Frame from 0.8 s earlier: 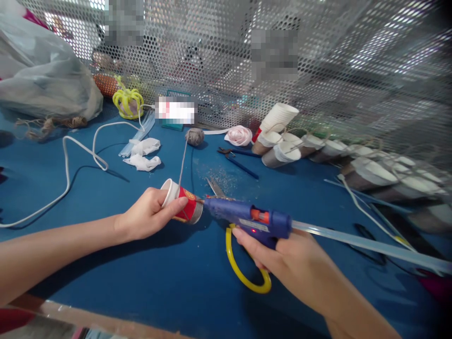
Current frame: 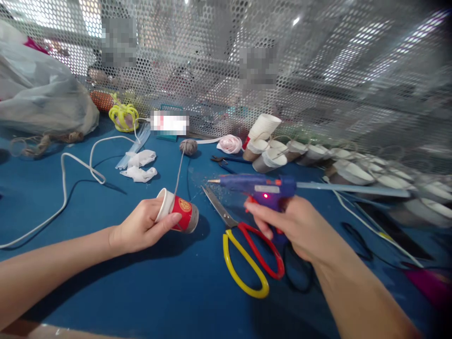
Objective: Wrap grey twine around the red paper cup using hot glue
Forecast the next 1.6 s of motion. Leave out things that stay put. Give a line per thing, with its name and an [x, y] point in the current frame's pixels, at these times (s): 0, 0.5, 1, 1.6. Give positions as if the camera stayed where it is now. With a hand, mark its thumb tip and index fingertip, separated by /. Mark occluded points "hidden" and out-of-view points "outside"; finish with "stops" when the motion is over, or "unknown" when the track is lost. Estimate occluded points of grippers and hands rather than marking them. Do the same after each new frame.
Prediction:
blue hot glue gun: [263, 190] [253, 189] [255, 196] hidden
grey twine strand: [179, 175] [179, 175] [180, 173] [208, 185]
left hand: [177, 215]/[167, 231] [176, 214]/[168, 231] [178, 222]/[172, 235] [183, 211]/[186, 225]
right hand: [244, 201]/[251, 215] [249, 189]/[252, 199] [167, 184]/[172, 190] [208, 165]/[212, 176]

